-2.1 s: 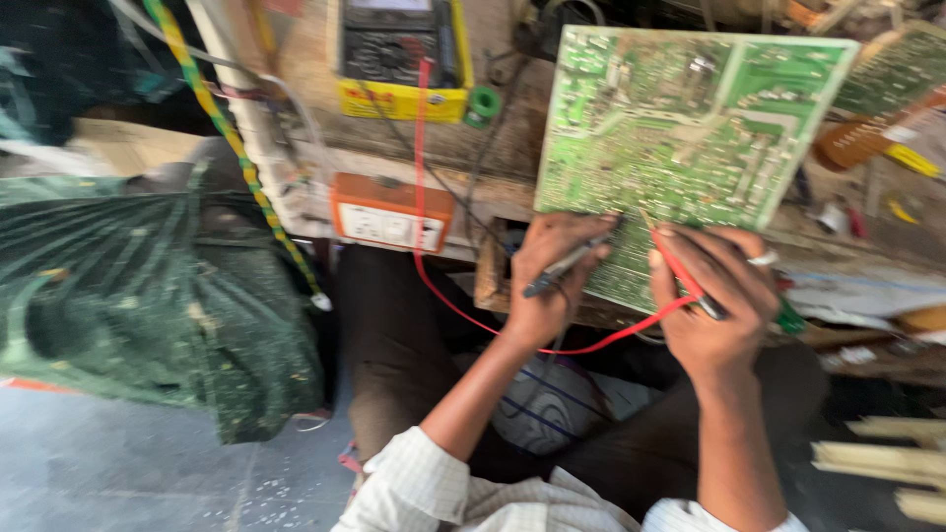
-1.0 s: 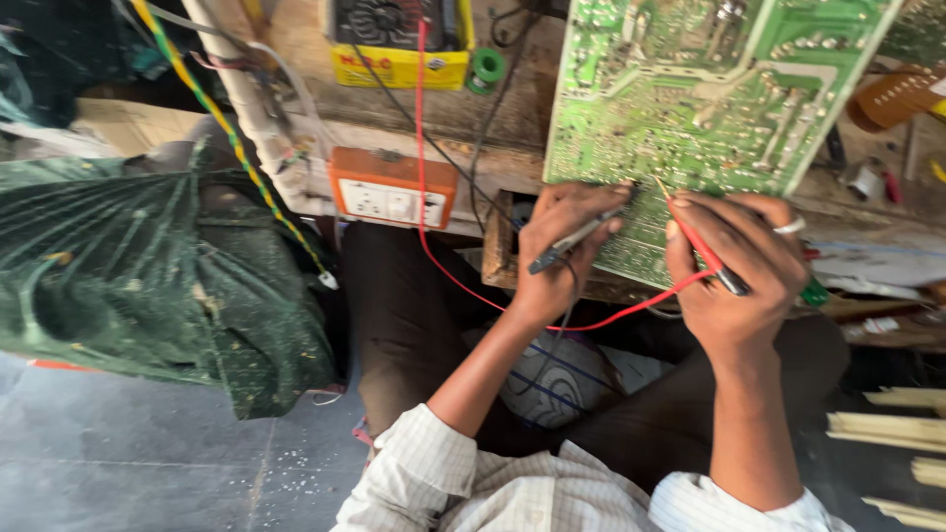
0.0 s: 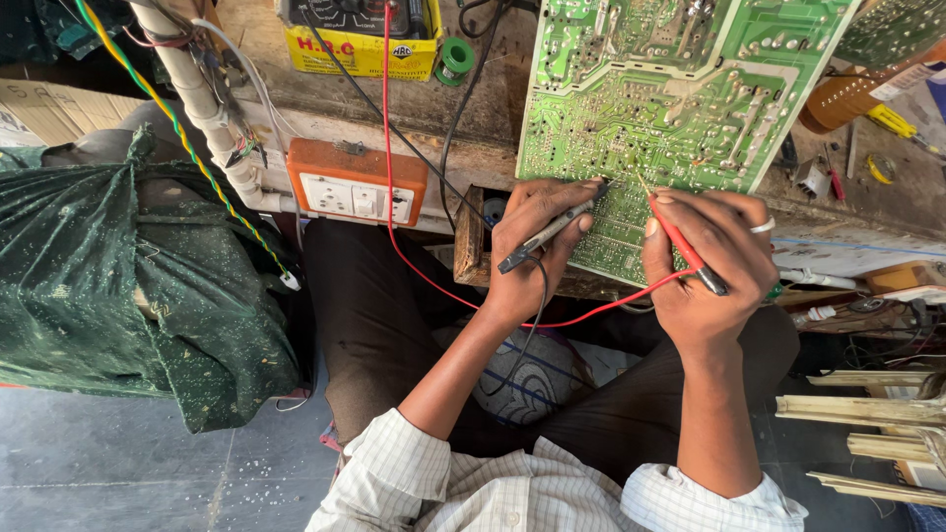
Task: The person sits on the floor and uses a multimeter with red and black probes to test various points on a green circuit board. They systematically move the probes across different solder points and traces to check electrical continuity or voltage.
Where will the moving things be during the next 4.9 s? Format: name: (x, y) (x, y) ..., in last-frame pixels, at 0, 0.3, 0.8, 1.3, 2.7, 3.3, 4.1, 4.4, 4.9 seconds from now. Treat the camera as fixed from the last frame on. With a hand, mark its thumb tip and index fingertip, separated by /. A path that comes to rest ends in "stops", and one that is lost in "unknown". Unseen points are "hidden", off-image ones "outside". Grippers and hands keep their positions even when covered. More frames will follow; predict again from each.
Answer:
red multimeter probe: (684, 248) (684, 249) (681, 247) (668, 239) (681, 252) (670, 250) (663, 241) (664, 243) (672, 253)
right hand: (658, 215)/(660, 206) (656, 216)/(658, 207) (654, 215)/(657, 206) (650, 214)/(642, 200) (652, 223)/(658, 212) (647, 222)/(649, 207) (647, 220)/(641, 203) stops

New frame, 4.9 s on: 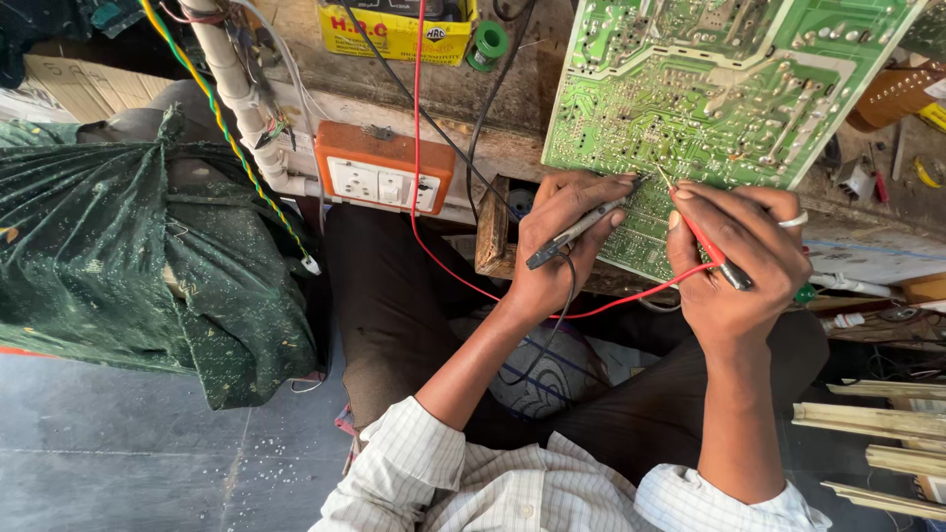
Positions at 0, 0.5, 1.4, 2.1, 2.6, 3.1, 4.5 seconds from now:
red multimeter probe: (708, 245) (707, 242) (700, 239) (552, 363) (554, 351) (568, 355) (753, 248)
black multimeter probe: (579, 228) (579, 229) (582, 229) (576, 227) (561, 226) (555, 222) (555, 220)
left hand: (624, 216)/(629, 188) (624, 216)/(629, 187) (627, 217)/(631, 186) (620, 216)/(622, 189) (604, 213)/(603, 184) (597, 205)/(595, 172) (598, 206)/(599, 179)
right hand: (683, 212)/(678, 186) (683, 212)/(681, 194) (674, 201)/(677, 196) (653, 315)/(637, 308) (561, 390)/(534, 364) (560, 358)/(567, 353) (728, 233)/(746, 197)

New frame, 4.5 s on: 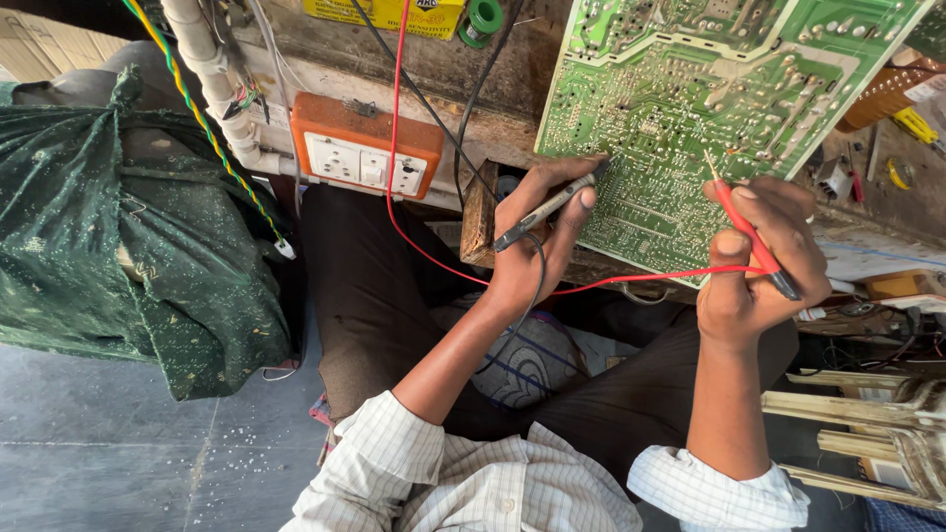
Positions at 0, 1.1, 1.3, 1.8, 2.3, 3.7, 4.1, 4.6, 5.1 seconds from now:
red multimeter probe: (752, 241) (742, 248) (738, 246) (741, 245) (729, 249) (716, 261) stops
black multimeter probe: (547, 208) (551, 214) (550, 211) (560, 194) stops
left hand: (591, 195)/(594, 167) (595, 200)/(592, 167) (592, 195)/(590, 163) (602, 179)/(598, 149) (603, 176)/(601, 152) stops
right hand: (722, 226)/(740, 190) (704, 222)/(720, 193) (701, 220)/(720, 191) (700, 218)/(721, 194) (691, 218)/(706, 199) (681, 227)/(688, 218) (678, 228)/(685, 219) (683, 232)/(683, 217) (683, 224)/(687, 221)

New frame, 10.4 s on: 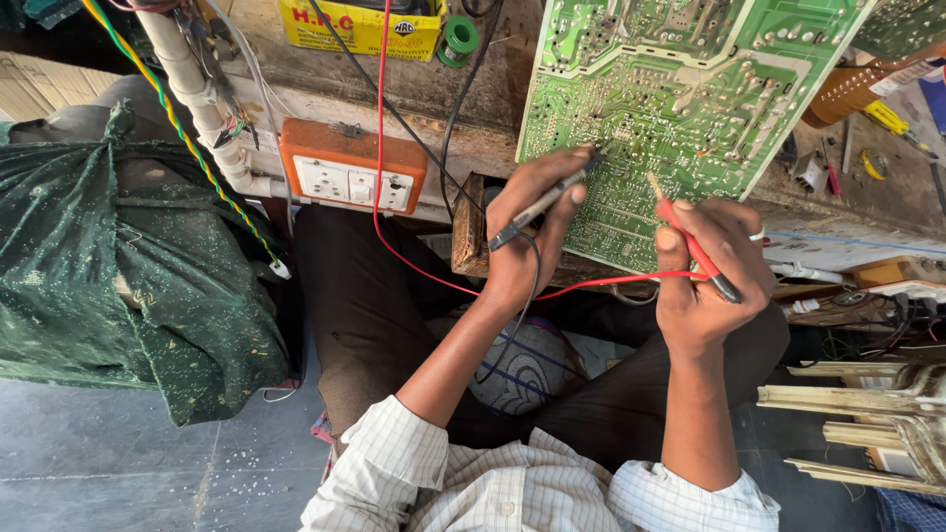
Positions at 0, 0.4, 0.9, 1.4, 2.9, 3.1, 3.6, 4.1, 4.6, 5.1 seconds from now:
red multimeter probe: (695, 248) (689, 233) (685, 229) (682, 223) (692, 241) (693, 241) (682, 243) stops
black multimeter probe: (542, 204) (568, 212) (565, 211) (563, 214) stops
left hand: (585, 189)/(585, 159) (609, 202)/(613, 174) (608, 201)/(613, 171) (608, 203)/(614, 172) (600, 207)/(602, 176) stops
right hand: (662, 219)/(676, 203) (663, 208)/(685, 193) (660, 204)/(677, 190) (654, 199)/(672, 185) (662, 217)/(683, 204) (662, 216)/(681, 204) (654, 217)/(669, 207) stops

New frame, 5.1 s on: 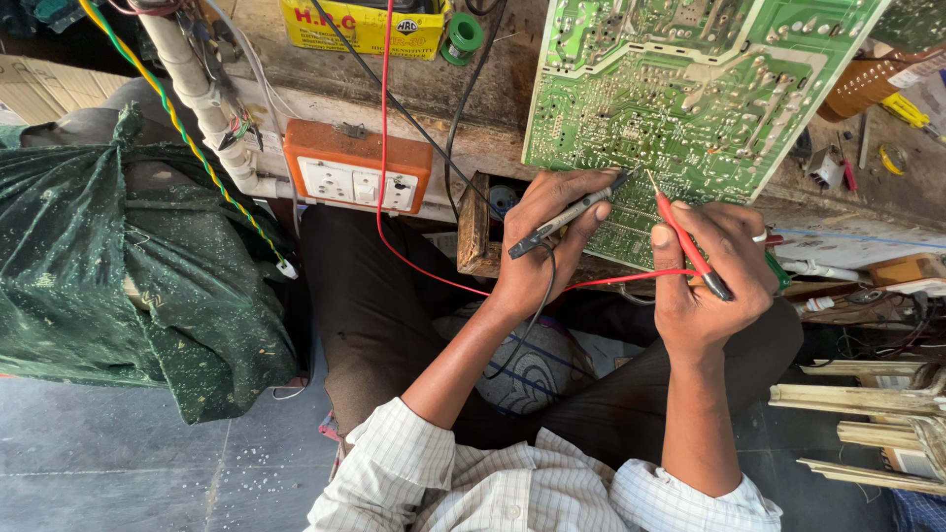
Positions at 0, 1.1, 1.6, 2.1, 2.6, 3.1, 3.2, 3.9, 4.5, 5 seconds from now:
red multimeter probe: (690, 247) (695, 240) (704, 225) (695, 225) (685, 217) (686, 203) (679, 197) (711, 203) (680, 196) (677, 195)
black multimeter probe: (563, 217) (553, 213) (544, 209) (543, 207) (542, 207) (541, 208) (541, 206) (540, 212) (519, 201) (541, 231)
left hand: (609, 208)/(611, 176) (599, 201)/(597, 168) (586, 196)/(586, 164) (582, 195)/(584, 161) (583, 193)/(585, 161) (584, 195)/(584, 162) (581, 194)/(583, 160) (581, 197)/(582, 167) (543, 183)/(539, 135) (602, 213)/(573, 169)
right hand: (659, 220)/(678, 204) (664, 217)/(680, 201) (669, 204)/(688, 181) (665, 198)/(680, 179) (656, 193)/(669, 176) (652, 176)/(663, 164) (647, 176)/(660, 162) (676, 180)/(681, 171) (649, 169)/(654, 161) (648, 181)/(655, 158)

